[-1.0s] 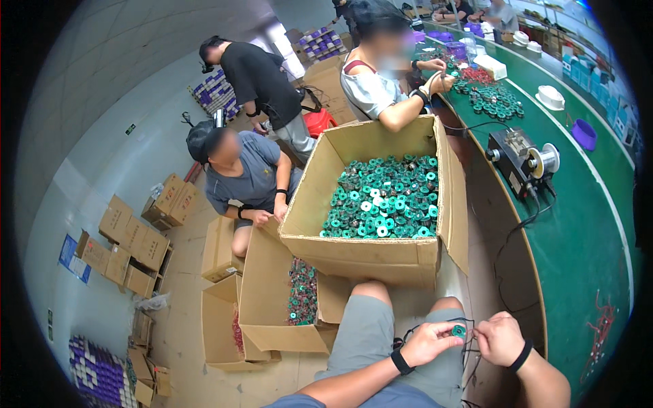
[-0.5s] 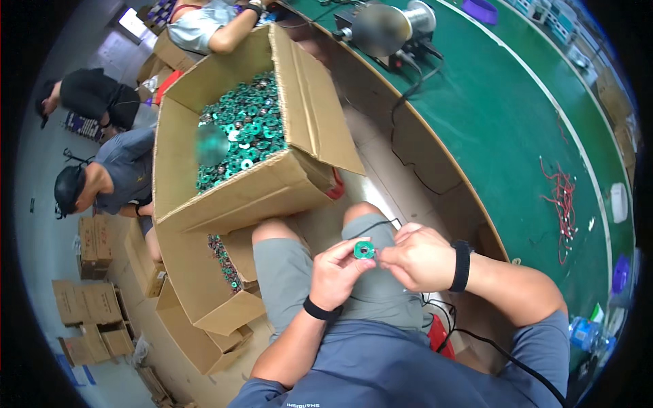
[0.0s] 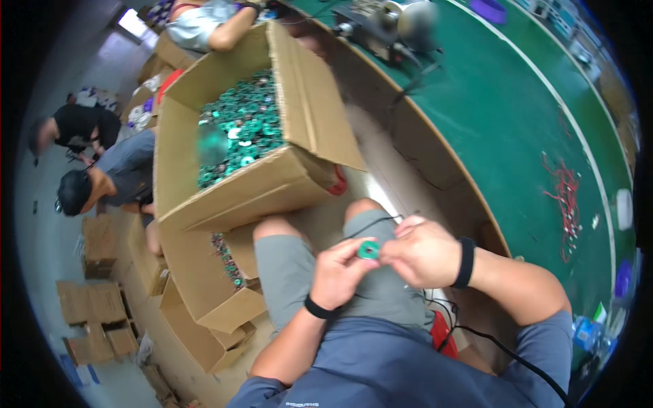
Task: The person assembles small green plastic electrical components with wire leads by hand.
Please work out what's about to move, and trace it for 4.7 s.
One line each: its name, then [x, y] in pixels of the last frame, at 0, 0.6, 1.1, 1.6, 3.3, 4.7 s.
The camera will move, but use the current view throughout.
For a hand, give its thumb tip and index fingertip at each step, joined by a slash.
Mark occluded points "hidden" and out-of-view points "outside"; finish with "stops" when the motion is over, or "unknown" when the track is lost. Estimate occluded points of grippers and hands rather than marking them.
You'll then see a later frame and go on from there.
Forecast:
round green plastic component with wire leads: [368, 250] [336, 311] [332, 309] [342, 311] [347, 300] [342, 290]
left hand: [376, 258]/[375, 238] [343, 327]/[349, 302] [340, 322]/[345, 305] [346, 323]/[351, 305] [353, 314]/[356, 293] [349, 306]/[354, 283]
right hand: [399, 249]/[395, 248] [371, 329]/[371, 334] [360, 329]/[364, 336] [367, 322]/[367, 328] [375, 309]/[375, 311] [367, 306]/[370, 311]

